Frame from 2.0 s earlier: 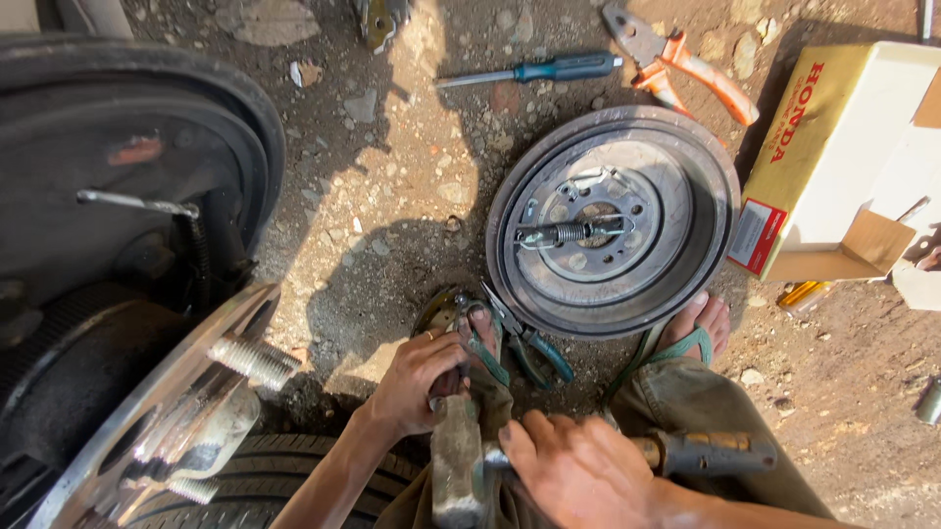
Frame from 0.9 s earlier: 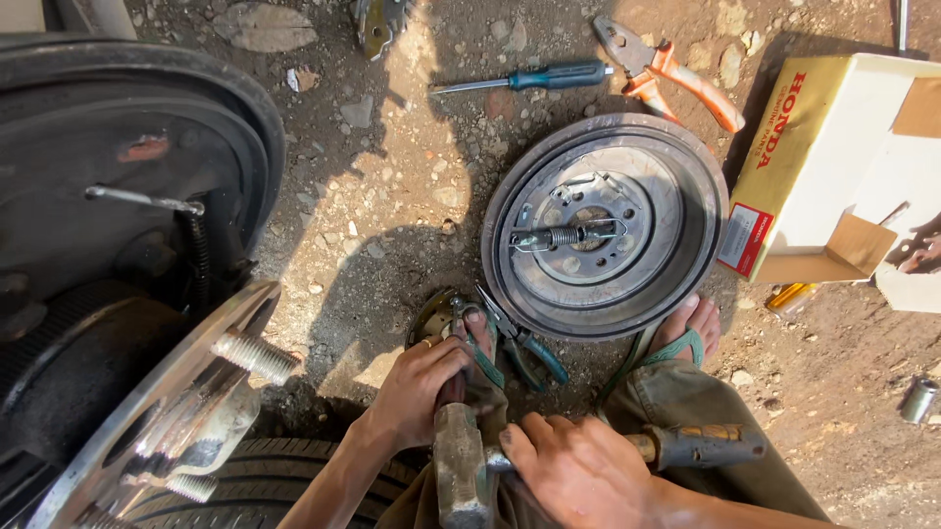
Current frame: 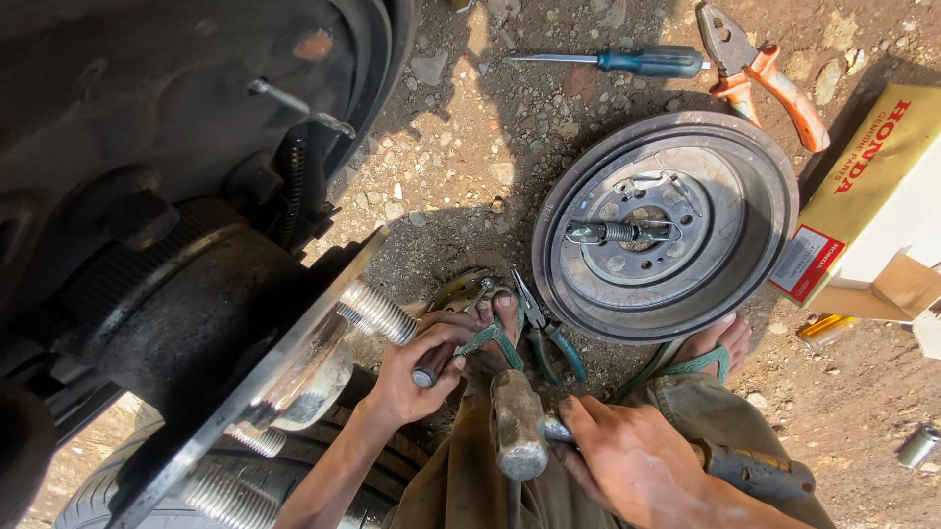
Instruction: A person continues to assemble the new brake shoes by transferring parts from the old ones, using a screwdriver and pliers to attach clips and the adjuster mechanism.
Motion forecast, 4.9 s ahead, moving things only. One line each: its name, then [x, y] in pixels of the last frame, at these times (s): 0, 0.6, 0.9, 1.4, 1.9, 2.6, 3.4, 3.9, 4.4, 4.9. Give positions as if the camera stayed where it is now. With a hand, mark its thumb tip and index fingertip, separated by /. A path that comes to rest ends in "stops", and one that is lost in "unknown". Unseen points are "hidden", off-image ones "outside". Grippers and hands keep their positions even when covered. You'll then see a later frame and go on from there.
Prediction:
small sledgehammer with worn grey-orange handle: [632, 448] [643, 434] [644, 432] [681, 418] [728, 399] [730, 399] [736, 365] stops
screwdriver with dark red handle and steel cap: [438, 356] [426, 349] [427, 348] [427, 346] [427, 344] [409, 317] [484, 325] [548, 330] [531, 289] [510, 305]
curved brake shoe with silver lever: [457, 291] [457, 291] [457, 291] [457, 291] [457, 291] [457, 291] [457, 291] [454, 306] [445, 321] [457, 369]
left hand: [465, 360]/[474, 340] [450, 351]/[449, 340] [453, 348]/[454, 338] [453, 343]/[454, 336] [452, 341]/[455, 337] [431, 297]/[443, 300] [463, 332]/[485, 314] [464, 302]/[455, 267] [398, 285]/[433, 273] [462, 316]/[456, 309]
right hand: [562, 449]/[573, 429] [572, 428]/[586, 410] [573, 421]/[588, 405] [604, 399]/[620, 388] [647, 382]/[652, 354] [657, 374]/[661, 361] [482, 355]/[478, 345] [552, 383]/[555, 320] [508, 312]/[542, 315] [483, 309]/[494, 269]

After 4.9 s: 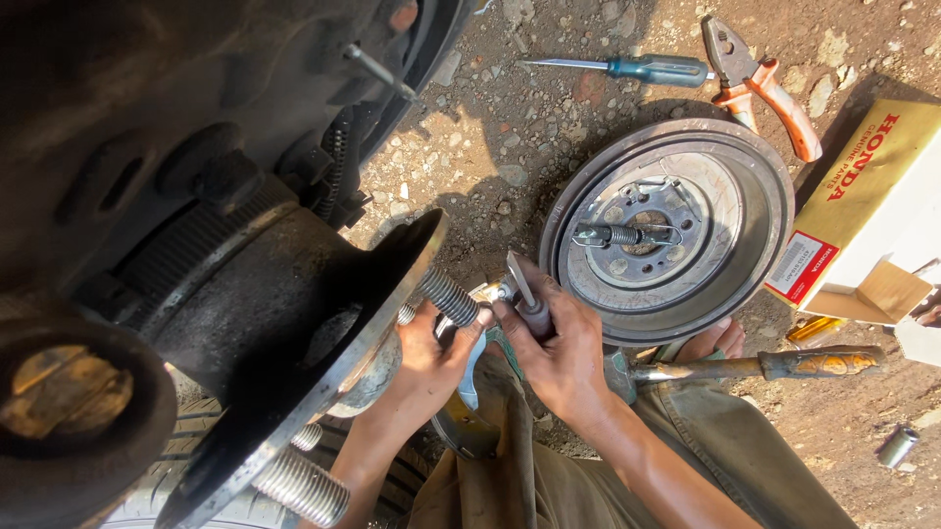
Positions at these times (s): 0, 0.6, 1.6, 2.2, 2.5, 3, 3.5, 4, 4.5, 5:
small sledgehammer with worn grey-orange handle: [732, 367] [732, 367] [732, 367] [732, 367] [732, 367] [732, 367] [732, 367] [732, 367] [736, 367] [718, 401]
screwdriver with dark red handle and steel cap: [529, 301] [516, 283] [533, 304] [530, 294] [531, 297] [548, 305] [550, 303] [526, 331] [453, 324] [449, 322]
curved brake shoe with silver lever: [465, 367] [459, 372] [453, 354] [451, 338] [453, 332] [473, 312] [485, 305] [480, 298] stops
left hand: [475, 314]/[468, 307] [482, 294]/[473, 322] [443, 273]/[444, 281] [460, 287]/[450, 303] [469, 276]/[457, 303] [453, 301]/[480, 296] [508, 317]/[519, 291] [533, 340]/[544, 324] [484, 323]/[480, 324] [478, 315]/[483, 319]
right hand: [502, 305]/[514, 265] [507, 309]/[509, 291] [536, 336]/[529, 323] [556, 335]/[533, 331] [558, 340]/[536, 340] [571, 340]/[552, 328] [554, 342]/[552, 342] [540, 349]/[549, 319] [670, 389]/[662, 375] [631, 409]/[643, 394]

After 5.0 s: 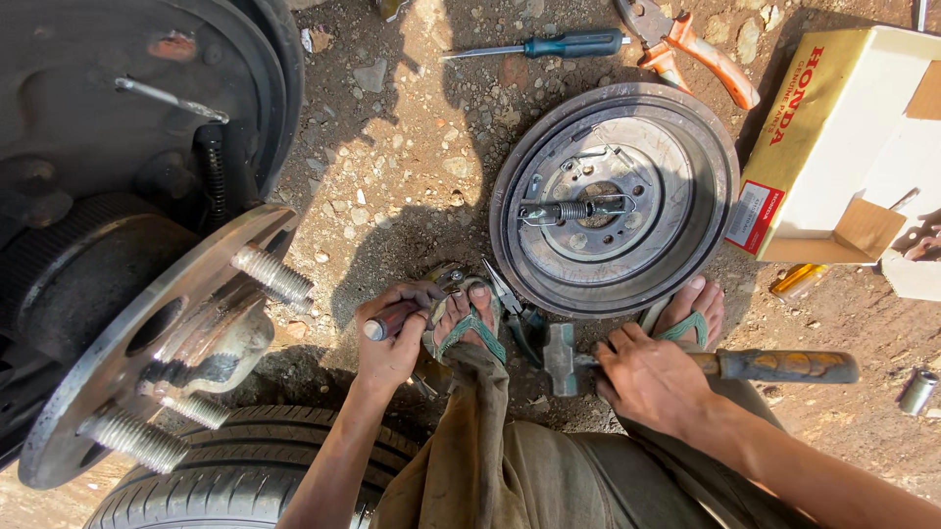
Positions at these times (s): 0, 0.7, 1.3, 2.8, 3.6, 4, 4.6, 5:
small sledgehammer with worn grey-orange handle: [684, 363] [585, 424] [572, 431] [554, 426] [573, 410] [573, 412] [577, 421] [577, 456]
screwdriver with dark red handle and steel cap: [396, 316] [432, 336] [437, 341] [431, 336] [423, 343] [424, 336] [449, 340] [444, 341]
left hand: [424, 306]/[428, 309] [459, 328]/[461, 315] [466, 323]/[472, 313] [455, 365]/[426, 321] [444, 347]/[441, 324] [449, 339]/[440, 313] [467, 346]/[463, 324] [469, 339]/[463, 317]
right hand: [604, 381]/[615, 366] [504, 440]/[526, 414] [476, 443]/[488, 404] [464, 443]/[472, 389] [486, 421]/[510, 398] [482, 425]/[506, 398] [489, 435]/[505, 399] [492, 482]/[497, 429]

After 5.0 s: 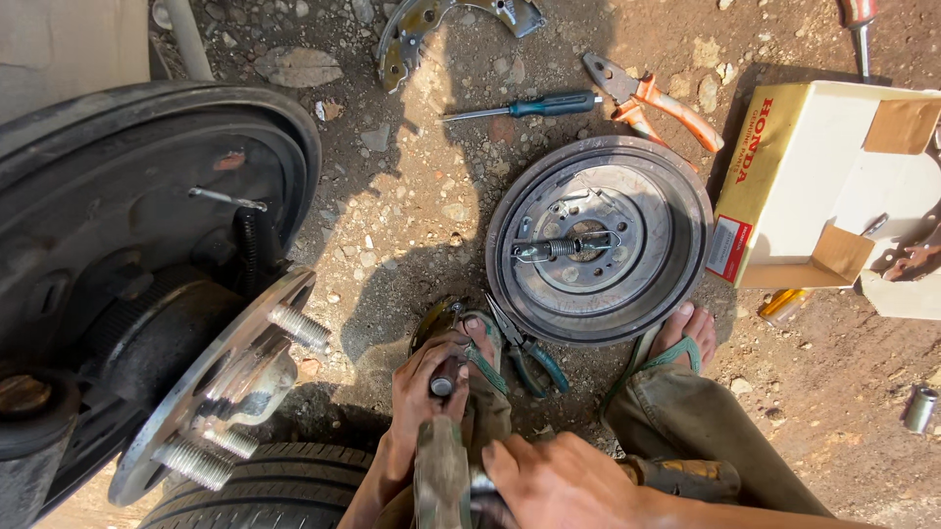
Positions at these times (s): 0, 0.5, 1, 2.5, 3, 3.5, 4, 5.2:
small sledgehammer with worn grey-orange handle: [566, 478] [560, 481] [580, 451] [833, 494] hidden hidden hidden hidden
ball-peen hammer with green-grey handle: hidden hidden hidden [850, 379] [796, 352] [735, 387] [593, 470] [607, 424]
screwdriver with dark red handle and steel cap: [447, 373] [464, 380] [471, 370] hidden [463, 373] [446, 390] [445, 377] [430, 381]
left hand: [469, 371]/[464, 351] [481, 378]/[479, 356] [485, 375]/[484, 358] unknown
right hand: [492, 506]/[496, 455] [479, 487]/[498, 455] [490, 462]/[513, 435] [806, 465]/[797, 456] [843, 377]/[832, 398] [679, 316]/[693, 308] [511, 513]/[537, 474] [524, 446]/[547, 419]

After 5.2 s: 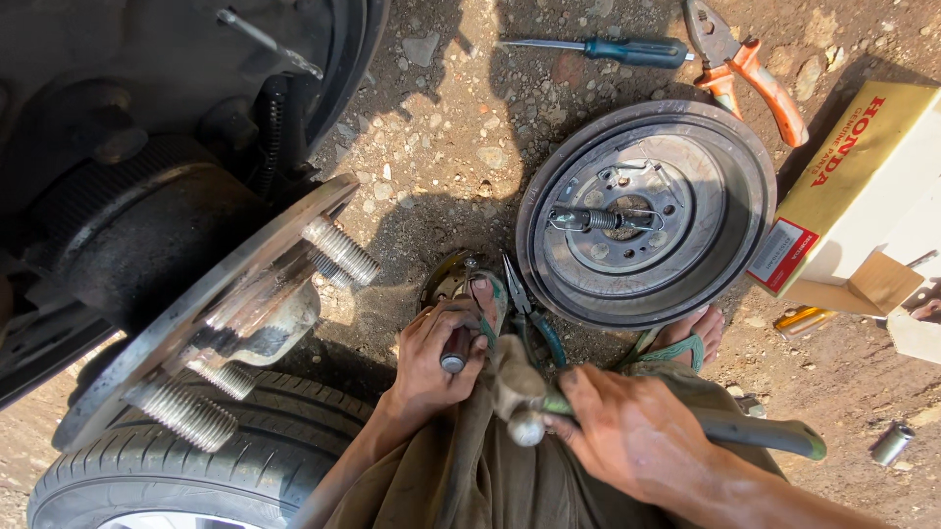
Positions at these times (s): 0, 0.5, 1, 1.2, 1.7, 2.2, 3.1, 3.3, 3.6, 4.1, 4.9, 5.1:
ball-peen hammer with green-grey handle: [647, 419] [702, 396] [695, 336] stops
screwdriver with dark red handle and steel cap: [457, 342] [472, 337] [477, 348] [493, 341] [488, 257] [484, 268] [512, 284] [514, 282] [516, 284] [498, 301] [465, 332] [465, 332]
left hand: [482, 341]/[474, 328] [495, 344]/[481, 330] [516, 374]/[497, 335] [498, 407]/[478, 334] [411, 311]/[443, 310] [427, 298]/[446, 300] [467, 319]/[472, 323] [464, 318]/[468, 317] [463, 311]/[469, 313] [471, 334]/[475, 313] [483, 343]/[482, 312] [481, 338]/[485, 319]
right hand: [545, 425]/[574, 401] [598, 385]/[608, 377] [477, 293]/[481, 301] [484, 295]/[494, 301] [476, 268]/[486, 258] [472, 273]/[478, 268] [527, 317]/[508, 306] [519, 316]/[504, 309] [521, 317]/[506, 308] [395, 311]/[419, 250] [627, 361]/[621, 360] [625, 362]/[623, 354]

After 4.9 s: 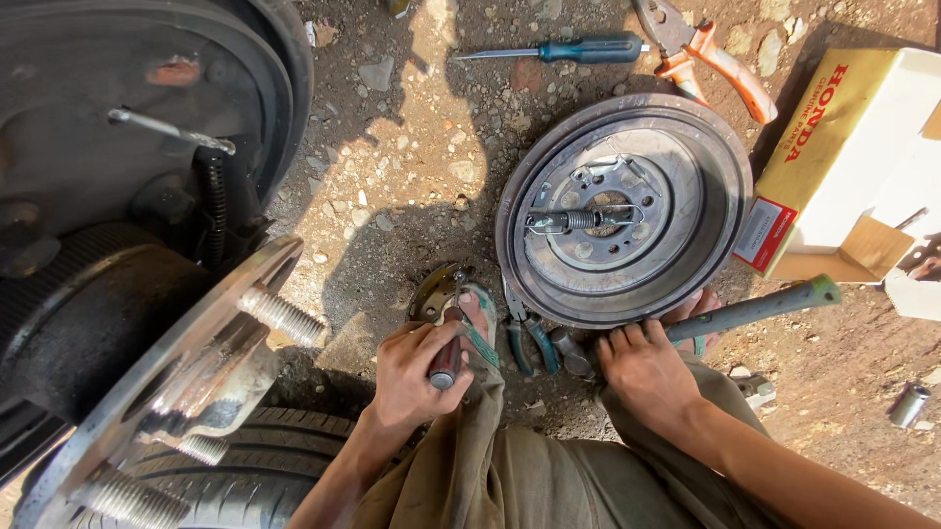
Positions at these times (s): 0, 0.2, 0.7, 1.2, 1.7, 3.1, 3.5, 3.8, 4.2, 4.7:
ball-peen hammer with green-grey handle: [691, 326] [691, 326] [684, 420] [588, 463] [618, 432] [686, 361] [686, 361] [686, 361] [688, 358] [726, 391]
screwdriver with dark red handle and steel cap: [447, 353] [446, 353] [451, 341] [455, 338] [448, 352] [410, 322] [417, 327] [439, 335] [423, 324] [433, 332]
left hand: [466, 362]/[461, 331] [463, 357]/[465, 338] [469, 355]/[463, 325] [479, 355]/[466, 321] [474, 356]/[461, 327] [428, 316]/[433, 304] [438, 323]/[442, 308] [454, 335]/[459, 319] [438, 328]/[447, 315] [455, 339]/[451, 318]
right hand: [620, 358]/[614, 357] [619, 359]/[617, 351] [595, 440]/[621, 417] [497, 484]/[539, 448] [537, 449]/[566, 423] [457, 287]/[457, 270] [460, 287]/[459, 271] [486, 340]/[479, 315] [635, 369]/[631, 363] [633, 404]/[648, 379]

